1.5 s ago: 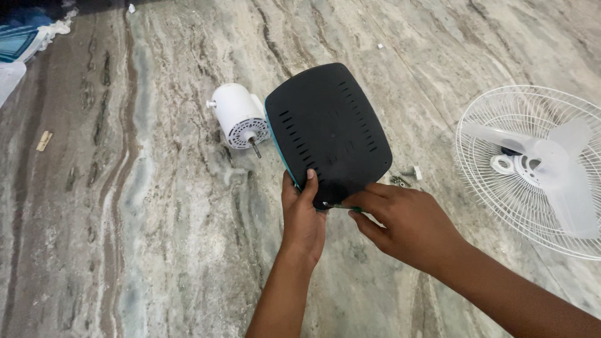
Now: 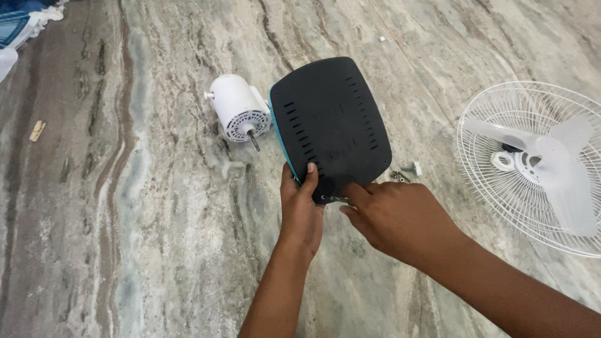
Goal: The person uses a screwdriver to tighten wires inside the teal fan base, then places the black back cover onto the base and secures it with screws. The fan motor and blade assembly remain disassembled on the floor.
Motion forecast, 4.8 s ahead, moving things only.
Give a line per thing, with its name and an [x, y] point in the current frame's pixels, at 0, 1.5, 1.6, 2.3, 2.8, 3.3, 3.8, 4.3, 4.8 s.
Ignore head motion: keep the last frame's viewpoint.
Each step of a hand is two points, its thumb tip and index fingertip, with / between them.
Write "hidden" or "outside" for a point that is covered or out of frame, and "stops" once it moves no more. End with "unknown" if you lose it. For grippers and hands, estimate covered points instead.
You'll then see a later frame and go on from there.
teal fan base with black cover: [330, 129] [329, 129] [330, 128] [327, 128] [326, 125] [317, 122] stops
green screwdriver: [352, 201] [344, 201] [341, 200] [339, 200] [362, 188] [412, 162] [371, 189] [343, 204] [336, 202]
left hand: [311, 163]/[307, 149] [310, 163]/[307, 149] [309, 163]/[307, 150] [309, 162]/[304, 150] [299, 159]/[299, 148] [283, 155]/[297, 155] [284, 156]/[297, 152] [292, 158]/[305, 155] [288, 160]/[304, 153]
right hand: [349, 214]/[360, 202] [348, 215]/[358, 207] [344, 214]/[356, 208] [354, 214]/[350, 198] [357, 202]/[363, 185] [402, 170]/[408, 163] [369, 198]/[370, 189] [344, 215]/[343, 199] [339, 217]/[344, 203]

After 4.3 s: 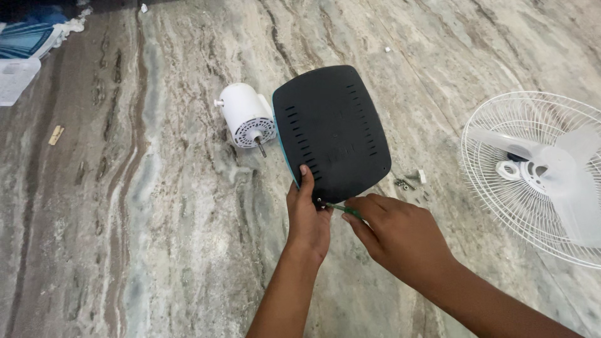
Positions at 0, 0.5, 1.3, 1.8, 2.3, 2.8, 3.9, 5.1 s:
green screwdriver: [349, 211] [343, 209] [343, 206] [340, 205] [333, 205] stops
right hand: [350, 221]/[350, 206] [345, 224]/[351, 210] [346, 220]/[353, 209] [340, 217]/[362, 216] [349, 218]/[351, 213] [341, 225]/[345, 209] stops

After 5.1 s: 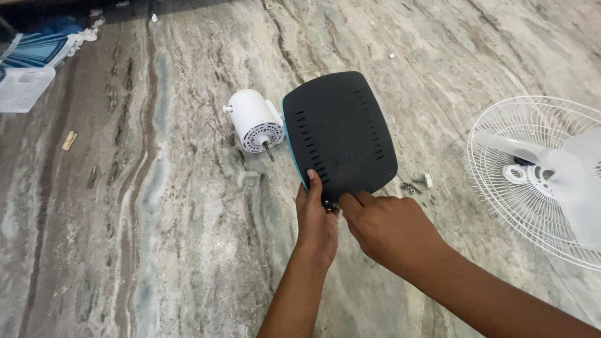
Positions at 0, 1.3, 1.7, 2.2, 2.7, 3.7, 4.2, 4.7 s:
green screwdriver: [341, 207] [341, 207] [341, 208] [354, 213] [341, 206] stops
right hand: [355, 220]/[355, 212] [356, 221]/[358, 214] [353, 222]/[359, 219] [349, 216]/[349, 213] [367, 221]/[353, 207] [364, 225]/[359, 215] [363, 219]/[358, 208] [369, 220]/[357, 209]

